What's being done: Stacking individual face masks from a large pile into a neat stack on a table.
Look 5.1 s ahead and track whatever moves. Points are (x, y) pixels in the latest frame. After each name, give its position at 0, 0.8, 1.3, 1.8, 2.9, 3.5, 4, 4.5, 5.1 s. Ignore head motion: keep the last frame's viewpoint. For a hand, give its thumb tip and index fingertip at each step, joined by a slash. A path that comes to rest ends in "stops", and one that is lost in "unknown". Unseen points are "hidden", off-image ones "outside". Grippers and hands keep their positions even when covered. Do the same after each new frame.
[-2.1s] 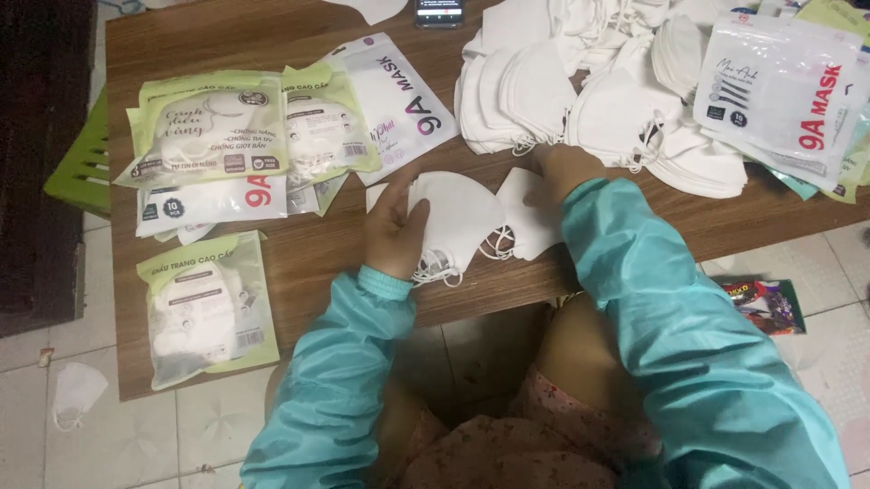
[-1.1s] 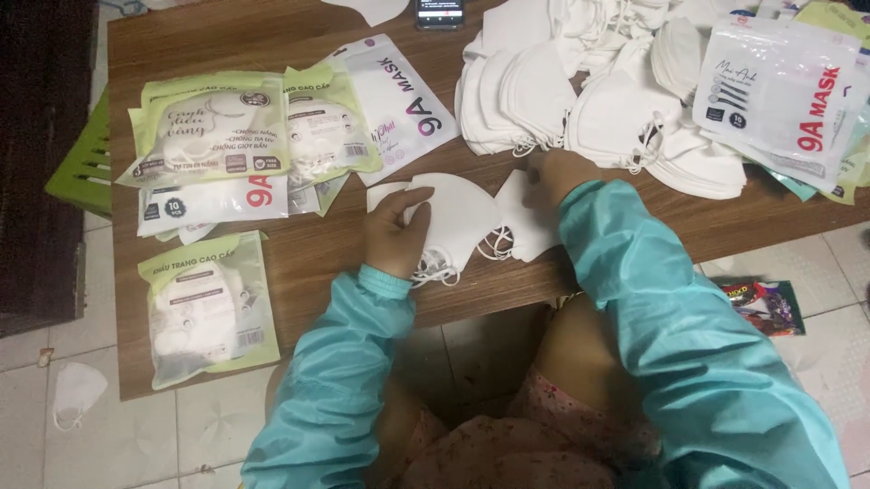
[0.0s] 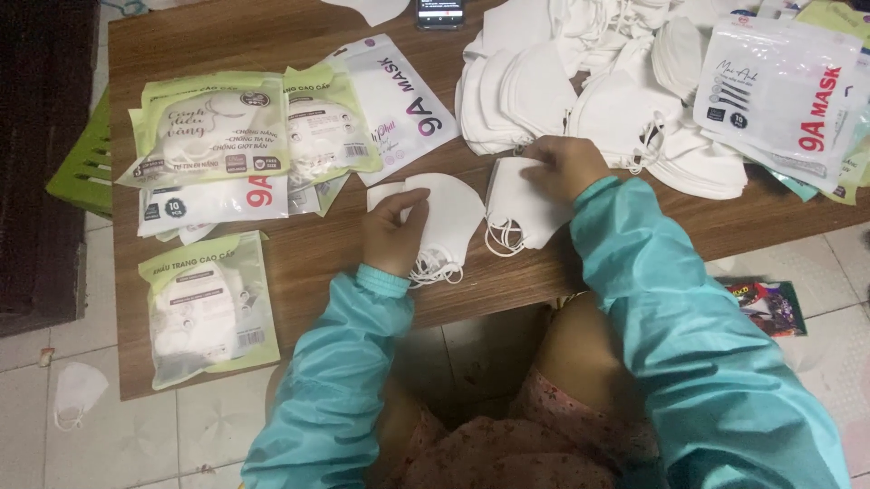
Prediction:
white folded face mask: (526, 201) (522, 201) (521, 204) (515, 195) (445, 220) hidden hidden hidden hidden
white folded face mask: hidden hidden hidden hidden (522, 206) (523, 205) (513, 179) (524, 186) (478, 223)
left hand: (422, 204)/(426, 194) (422, 204)/(426, 193) (422, 203)/(427, 191) (419, 197)/(423, 193) (415, 197)/(419, 196) (409, 188)/(414, 189) (400, 191)/(410, 189) (397, 192)/(408, 189) (415, 191)/(431, 189)
right hand: (527, 176)/(526, 156) (527, 198)/(532, 167) (529, 194)/(530, 177) (519, 166)/(519, 156) (530, 194)/(539, 170) (539, 181)/(537, 171) (530, 145)/(531, 134) (521, 149)/(518, 139) (480, 187)/(476, 179)

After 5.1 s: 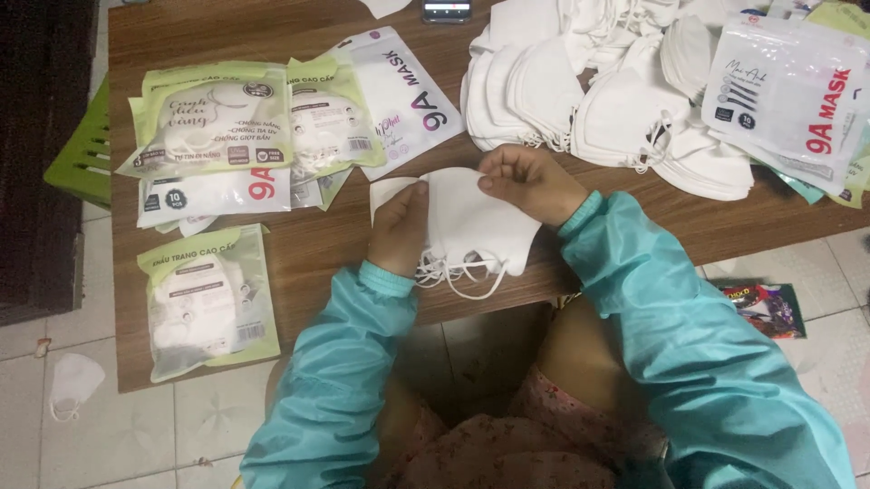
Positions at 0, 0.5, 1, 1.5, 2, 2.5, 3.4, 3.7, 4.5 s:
neat stack of white masks: (440, 221) (440, 222) (441, 215) (444, 218) (446, 214) (397, 180) (428, 210) stops
loose bunch of white masks: (387, 193) (387, 193) (387, 193) (387, 193) (387, 193) (446, 221) (514, 200) (515, 198) (506, 209)
white folded face mask: (481, 220) (477, 226) (465, 211) (467, 212) (455, 207) hidden hidden hidden hidden
left hand: (417, 187)/(434, 185) (426, 188)/(440, 188) (390, 184)/(407, 185) (412, 187)/(429, 196) (416, 185)/(426, 184) (349, 176)/(354, 147) (407, 196)/(410, 182) (404, 189)/(407, 176) (412, 192)/(414, 177)
right hand: (484, 184)/(480, 176) (477, 192)/(473, 182) (489, 193)/(489, 180) (482, 182)/(484, 177) (474, 178)/(474, 174) (422, 277)/(423, 244) (533, 183)/(522, 141) (529, 189)/(528, 145) (533, 186)/(536, 163)

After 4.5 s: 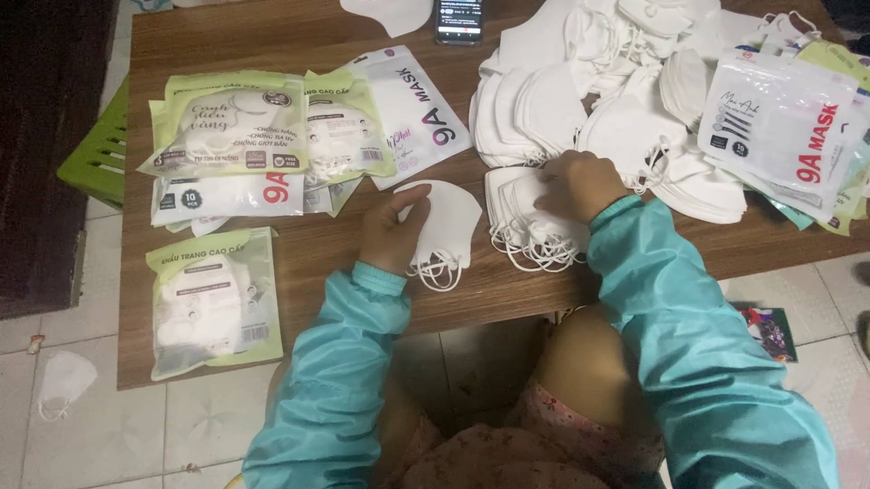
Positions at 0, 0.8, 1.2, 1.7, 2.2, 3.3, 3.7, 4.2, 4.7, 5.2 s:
neat stack of white masks: (442, 225) (443, 225) (442, 225) (442, 224) (458, 244) stops
white folded face mask: (541, 206) (541, 206) (549, 208) (517, 217) (482, 240) (465, 241) hidden hidden hidden hidden
left hand: (426, 203)/(428, 188) (430, 204)/(431, 190) (429, 204)/(431, 190) (444, 198)/(439, 191) (458, 215)/(459, 217) (448, 215)/(448, 214) (455, 216)/(450, 213) (439, 205)/(444, 209) stops
right hand: (541, 203)/(544, 180) (547, 201)/(548, 179) (551, 184)/(555, 170) (520, 194)/(523, 180) (490, 218)/(488, 206) (544, 210)/(549, 179) (542, 213)/(547, 183) (547, 209)/(547, 185) (551, 210)/(547, 193) (548, 172)/(548, 163)

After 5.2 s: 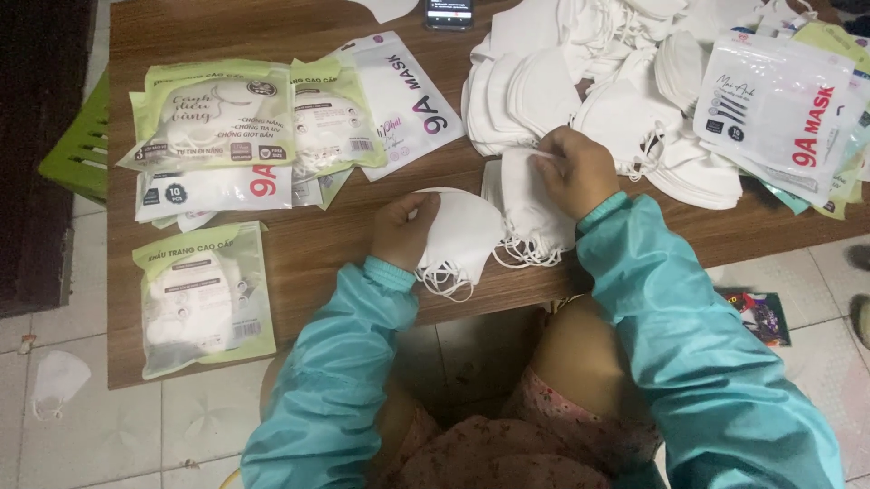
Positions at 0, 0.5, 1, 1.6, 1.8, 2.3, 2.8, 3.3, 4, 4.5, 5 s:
neat stack of white masks: (455, 235) (451, 231) (453, 234) (460, 234) (461, 234) (462, 234) (461, 234) (460, 233) (450, 224) (438, 225) (453, 234)
white folded face mask: (536, 194) (526, 196) (484, 239) (471, 232) hidden hidden hidden hidden hidden hidden hidden
white folded face mask: hidden hidden hidden hidden (531, 204) (531, 204) (531, 204) (532, 204) (536, 164) (499, 222) (481, 237)
left hand: (431, 199)/(439, 203) (427, 195)/(433, 199) (435, 198)/(442, 203) (436, 199)/(441, 201) (439, 201)/(442, 203) (437, 202)/(442, 204) (432, 199)/(436, 201) (429, 200)/(436, 201) (415, 190)/(424, 190) (417, 189)/(426, 190) (435, 193)/(444, 199)
right hand: (542, 162)/(542, 152) (532, 154)/(539, 145) (480, 209)/(481, 202) (509, 191)/(508, 177) (526, 201)/(529, 162) (524, 203)/(532, 163) (531, 201)/(540, 175) (534, 191)/(536, 177) (565, 129)/(566, 119) (501, 180)/(501, 166) (484, 201)/(482, 187)

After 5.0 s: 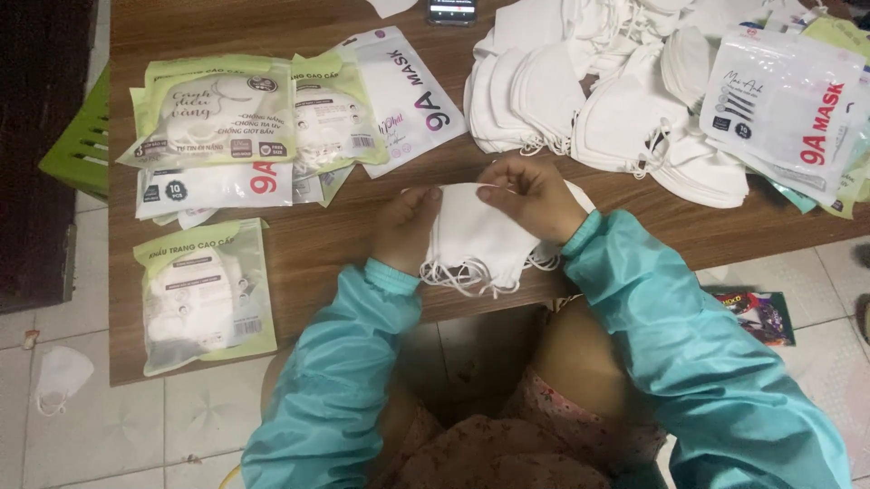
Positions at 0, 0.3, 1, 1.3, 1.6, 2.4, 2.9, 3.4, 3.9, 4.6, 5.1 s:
neat stack of white masks: (453, 231) (456, 233) (462, 230) (460, 221) (459, 223) (445, 214) (453, 231) (457, 225) (454, 222) (448, 228) (456, 238)
white folded face mask: hidden hidden hidden (533, 207) (530, 206) (517, 183) (479, 241) (463, 224) hidden hidden hidden
white folded face mask: hidden hidden hidden hidden hidden hidden hidden (526, 209) (530, 209) (504, 230) (486, 248)
left hand: (434, 190)/(443, 196) (451, 200)/(452, 191) (455, 214)/(465, 200) (441, 208)/(450, 194) (439, 210)/(447, 196) (429, 190)/(431, 186) (456, 206)/(455, 207) (435, 200)/(442, 202) (431, 197)/(438, 199) (446, 201)/(450, 204) (461, 206)/(460, 211)
right hand: (484, 197)/(482, 183) (475, 201)/(475, 184) (490, 191)/(484, 189) (525, 201)/(527, 168) (531, 201)/(534, 174) (528, 153)/(534, 138) (473, 216)/(470, 205) (522, 207)/(525, 170) (527, 191)/(529, 172) (497, 205)/(497, 192) (477, 218)/(475, 207)

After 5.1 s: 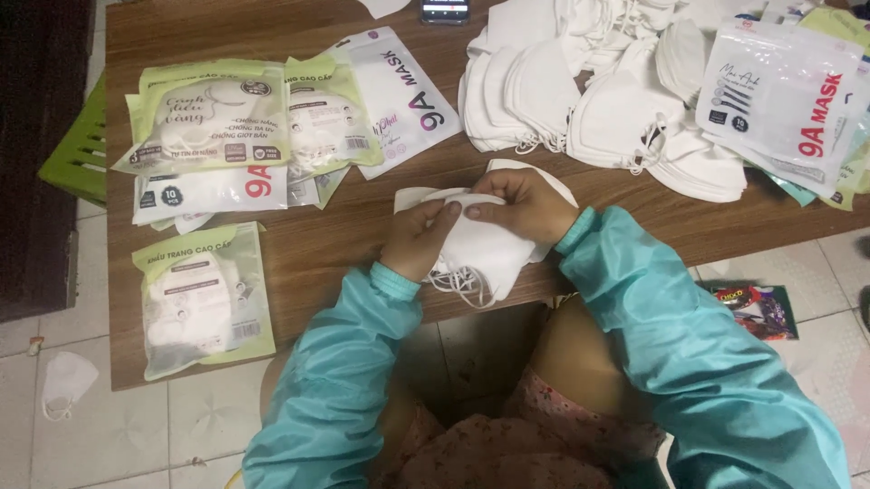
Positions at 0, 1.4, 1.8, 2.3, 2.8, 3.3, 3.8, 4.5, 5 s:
white folded face mask: (483, 246) (454, 222) hidden hidden hidden hidden hidden hidden hidden
left hand: (455, 204)/(455, 209) (430, 191)/(440, 197) stops
right hand: (471, 215)/(470, 205) (530, 185)/(528, 177) (534, 153)/(535, 146) (563, 113)/(559, 111) (525, 200)/(532, 175) (536, 185)/(529, 171) (532, 196)/(525, 174) (525, 199)/(524, 174) (521, 201)/(526, 191)

